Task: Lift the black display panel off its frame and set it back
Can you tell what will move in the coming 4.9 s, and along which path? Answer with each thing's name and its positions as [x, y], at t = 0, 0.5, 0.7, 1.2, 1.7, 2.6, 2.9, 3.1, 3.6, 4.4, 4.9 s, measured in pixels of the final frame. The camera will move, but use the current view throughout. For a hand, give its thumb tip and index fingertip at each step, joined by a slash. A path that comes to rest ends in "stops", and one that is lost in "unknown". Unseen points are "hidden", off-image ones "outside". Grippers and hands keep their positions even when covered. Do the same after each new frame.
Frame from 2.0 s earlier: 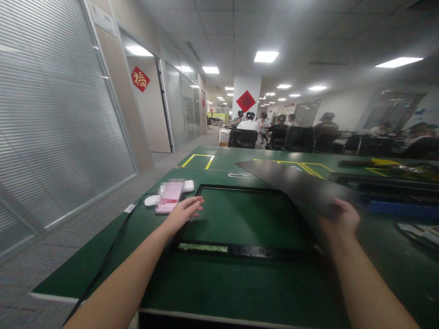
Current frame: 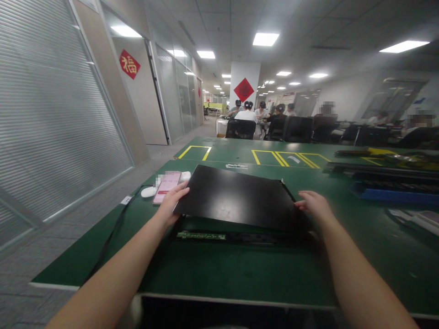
black display panel: [237, 196] [238, 198] [238, 198] [240, 199] [240, 199] [239, 200] [240, 199] [240, 200] [240, 202] stops
left hand: [191, 191]/[193, 182] [194, 192]/[195, 184] [195, 192]/[196, 184] [196, 193]/[197, 185] [196, 194]/[197, 185] [197, 196]/[194, 188] [197, 196]/[194, 187] [196, 195]/[194, 187] [197, 199]/[194, 191] [197, 206]/[194, 200] [197, 205]/[195, 195]
right hand: [299, 194]/[297, 193] [297, 199]/[296, 197] [297, 199]/[296, 197] [296, 201]/[295, 200] stops

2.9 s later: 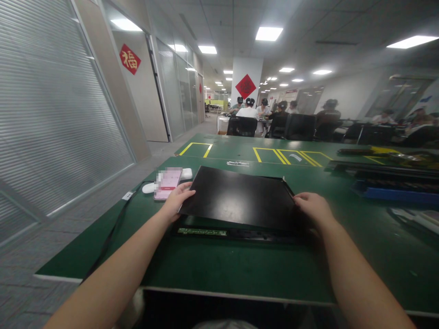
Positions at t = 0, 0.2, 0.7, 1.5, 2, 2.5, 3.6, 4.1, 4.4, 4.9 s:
left hand: [198, 192]/[195, 184] [198, 192]/[195, 184] [198, 195]/[195, 188] [198, 202]/[195, 196] [198, 202]/[196, 191] [197, 226]/[206, 205] [194, 225]/[205, 214] [196, 203]/[196, 194] [190, 200]/[195, 196] [187, 202]/[196, 196]
right hand: [297, 201]/[293, 202] [297, 200]/[294, 201] [298, 200]/[294, 199] [299, 200]/[294, 198] [298, 201]/[294, 199] [294, 198]/[289, 196] [289, 202]/[284, 200] [294, 199]/[289, 196] [297, 203]/[292, 200] [300, 209]/[292, 203]

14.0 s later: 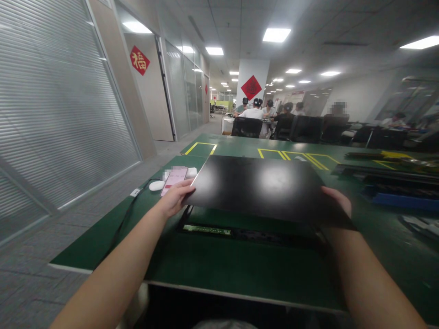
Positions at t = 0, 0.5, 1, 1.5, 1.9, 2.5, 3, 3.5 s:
black display panel: [264, 187] [241, 189] [244, 191] [246, 193] [246, 195] [246, 195] [246, 197] [247, 199]
left hand: [197, 188]/[201, 181] [186, 180]/[189, 174] [196, 189]/[194, 181] [199, 191]/[196, 183] [199, 192]/[197, 184] [200, 193]/[198, 185] [200, 197]/[199, 189] [203, 198]/[203, 191]

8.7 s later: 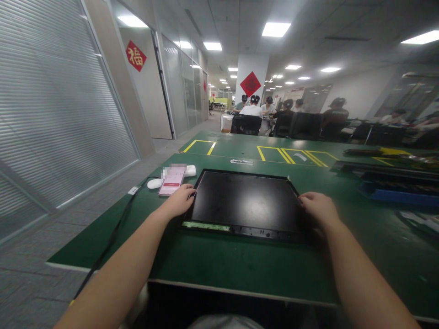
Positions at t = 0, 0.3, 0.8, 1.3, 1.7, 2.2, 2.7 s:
left hand: [195, 197]/[200, 194] [193, 196]/[199, 194] [192, 197]/[200, 193] [194, 197]/[201, 195] [192, 196]/[199, 191] [193, 195]/[201, 189] [195, 190]/[199, 178]

